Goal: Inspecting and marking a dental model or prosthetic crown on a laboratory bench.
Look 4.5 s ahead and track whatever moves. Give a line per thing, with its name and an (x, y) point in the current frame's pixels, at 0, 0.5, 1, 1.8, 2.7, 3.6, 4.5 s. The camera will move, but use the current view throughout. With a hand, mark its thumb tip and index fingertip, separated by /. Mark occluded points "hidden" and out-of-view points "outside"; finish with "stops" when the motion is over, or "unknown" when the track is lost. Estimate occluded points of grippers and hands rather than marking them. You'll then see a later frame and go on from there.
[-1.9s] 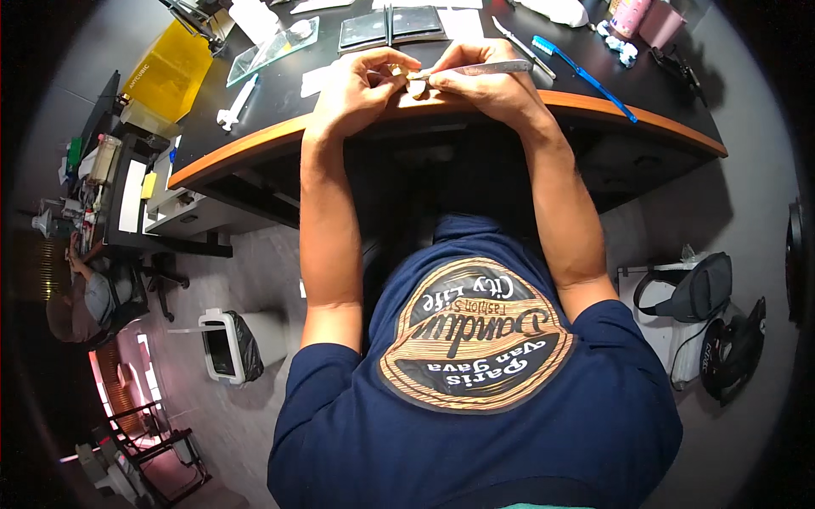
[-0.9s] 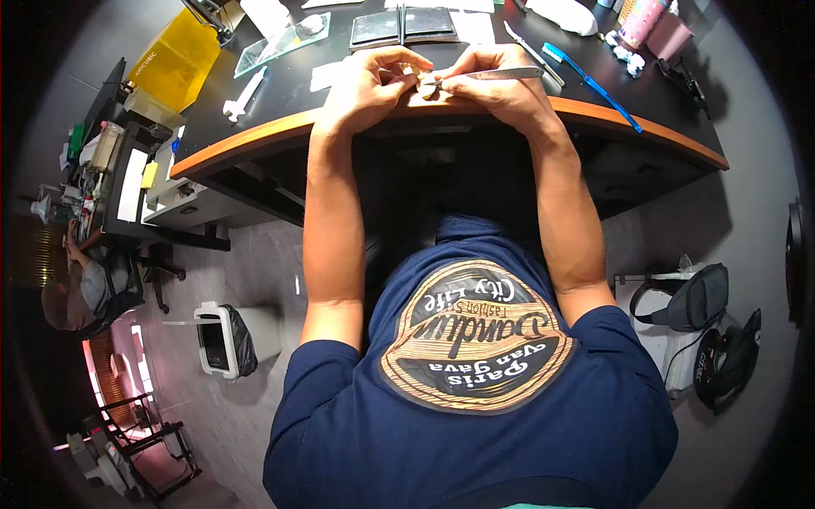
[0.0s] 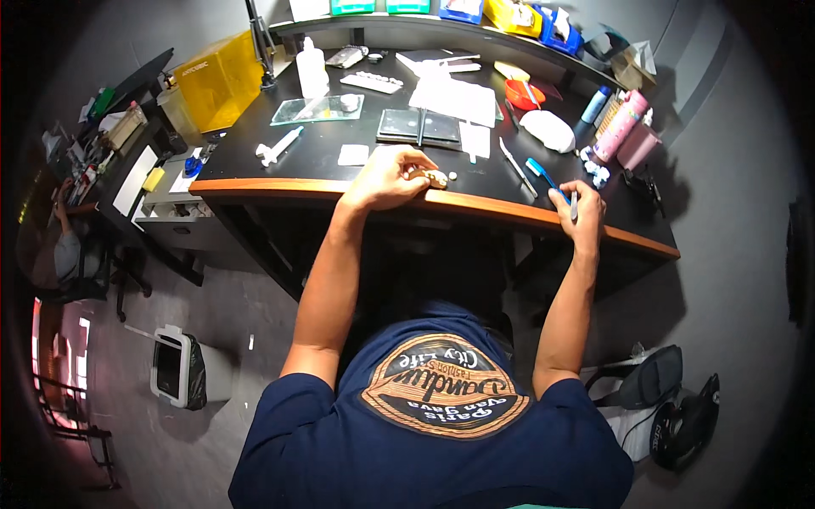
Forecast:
small beige dental model: (434, 178) (353, 206) (311, 282) (287, 282) (286, 262) (259, 275) (350, 183)
flat-handled metal scalpel: (573, 204) (536, 208) (402, 275) (331, 280) (340, 278) (521, 213) (532, 177)
blue toothbrush: (556, 188) (509, 181) (371, 263) (304, 274) (311, 277) (485, 185) (518, 172)
left hand: (427, 177)/(433, 165) (352, 214)/(351, 199) (314, 285)/(307, 275) (286, 284)/(281, 283) (282, 267)/(281, 263) (257, 283)/(249, 275) (346, 187)/(343, 172)
right hand: (555, 185)/(565, 185) (515, 188)/(519, 184) (380, 266)/(376, 258) (315, 273)/(312, 271) (314, 275)/(315, 273) (486, 190)/(489, 186) (532, 166)/(533, 162)

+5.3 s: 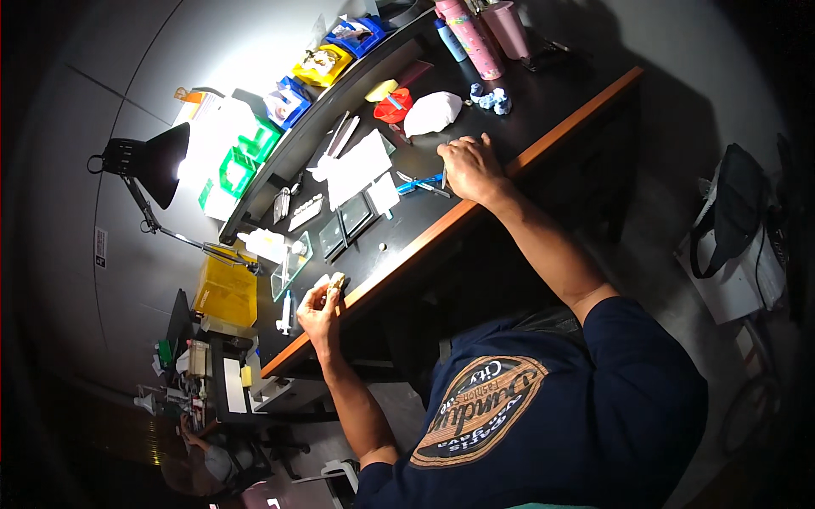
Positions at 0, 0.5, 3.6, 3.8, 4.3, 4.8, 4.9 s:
small beige dental model: (336, 282) (338, 281) (370, 395) (348, 396) (361, 391) stops
left hand: (334, 284)/(329, 279) (332, 281)/(329, 277) (369, 391)/(362, 385) (349, 394)/(344, 389) (363, 388)/(353, 383) stops

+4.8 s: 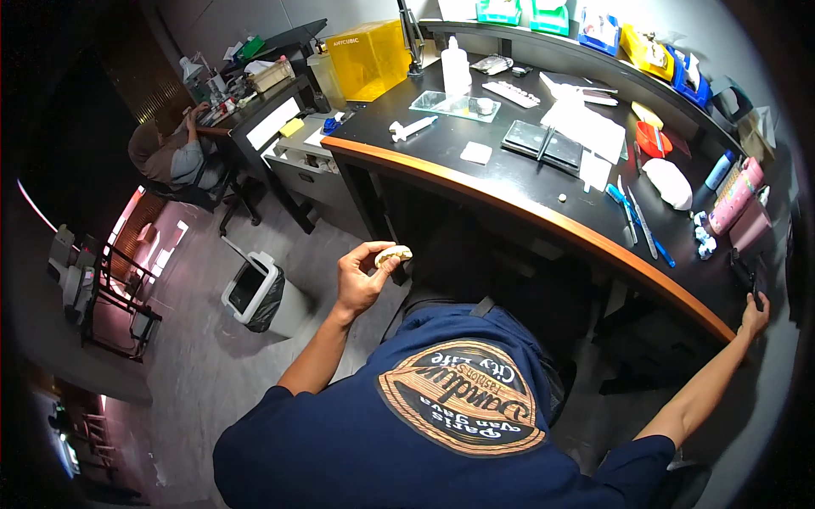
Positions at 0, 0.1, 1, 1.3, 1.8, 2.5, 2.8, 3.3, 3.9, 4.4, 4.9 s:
right hand: (753, 289)/(761, 287) (753, 290)/(761, 288) (755, 288)/(767, 289) (756, 287)/(768, 288) (755, 287)/(768, 289) (755, 286)/(770, 292) (755, 286)/(766, 297) stops

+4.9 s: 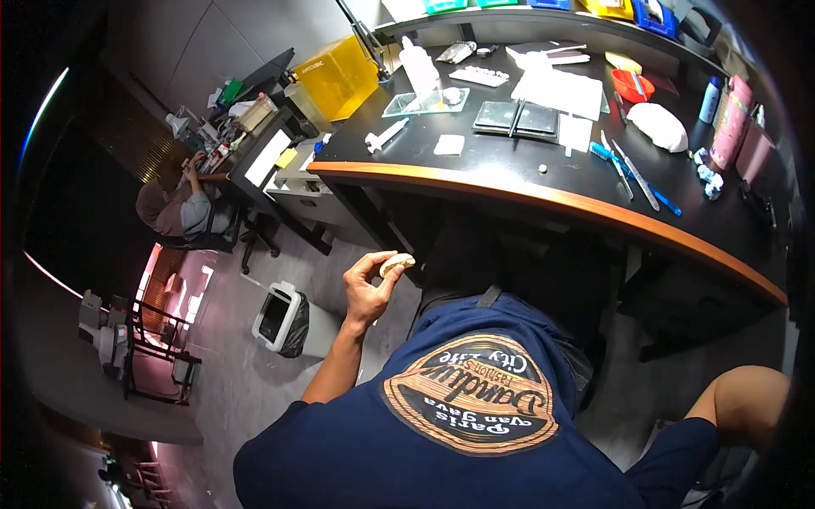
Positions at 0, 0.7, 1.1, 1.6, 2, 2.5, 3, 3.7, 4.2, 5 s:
small beige dental model: (397, 263) (396, 262) (394, 268) (448, 188) (496, 145) (499, 156) (499, 165) (500, 168) stops
left hand: (401, 262)/(397, 251) (400, 262)/(395, 250) (398, 267)/(393, 255) (439, 189)/(437, 173) (500, 147)/(500, 135) (503, 155)/(501, 150) (504, 162)/(492, 161) (503, 165)/(499, 160) stops
right hand: (688, 436)/(697, 428) (664, 424)/(664, 426) (694, 431)/(691, 442) (709, 485)/outside (606, 125)/(604, 117) (555, 174)/(555, 169) (547, 171)/(547, 167) stops

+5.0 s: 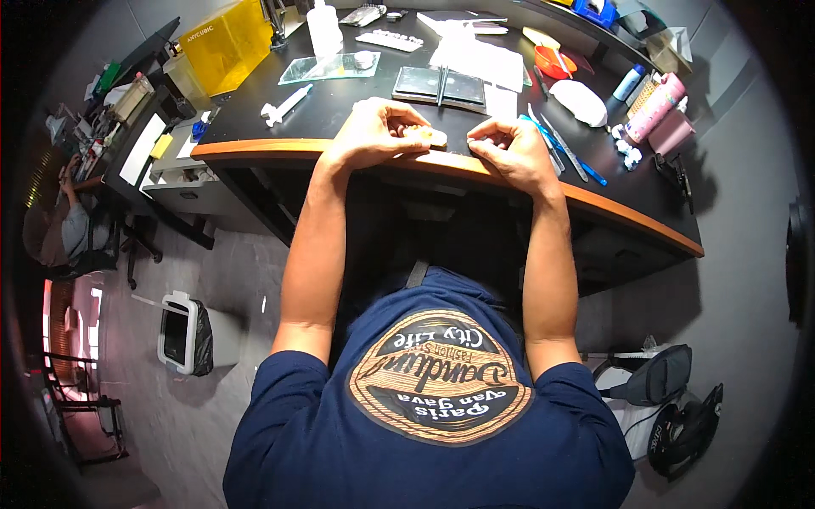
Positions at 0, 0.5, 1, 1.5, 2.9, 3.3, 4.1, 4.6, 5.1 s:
tiny white dental crown: (470, 140) (457, 132) (434, 135) stops
right hand: (471, 141)/(470, 135) (458, 134)/(459, 128) (441, 136)/(440, 130) (441, 134)/(439, 128) (441, 133)/(442, 126) (434, 134)/(445, 130) (437, 137)/(439, 129) stops

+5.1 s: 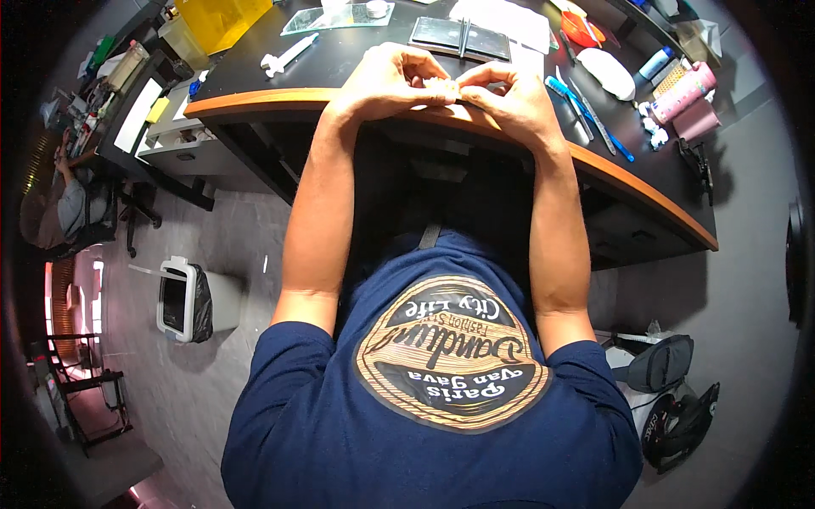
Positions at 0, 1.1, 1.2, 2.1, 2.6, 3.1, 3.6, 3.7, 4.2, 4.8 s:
tiny white dental crown: (457, 88) (457, 89) (456, 89) (460, 89) (460, 87) (460, 86) (458, 90) (457, 90) (465, 84) (479, 93)
right hand: (464, 89)/(458, 82) (461, 87)/(458, 82) (462, 88)/(458, 83) (468, 88)/(460, 82) (469, 88)/(462, 84) (468, 85)/(465, 81) (467, 91)/(460, 86) (466, 89)/(459, 85) (467, 85)/(467, 84) (592, 113)/(598, 107)

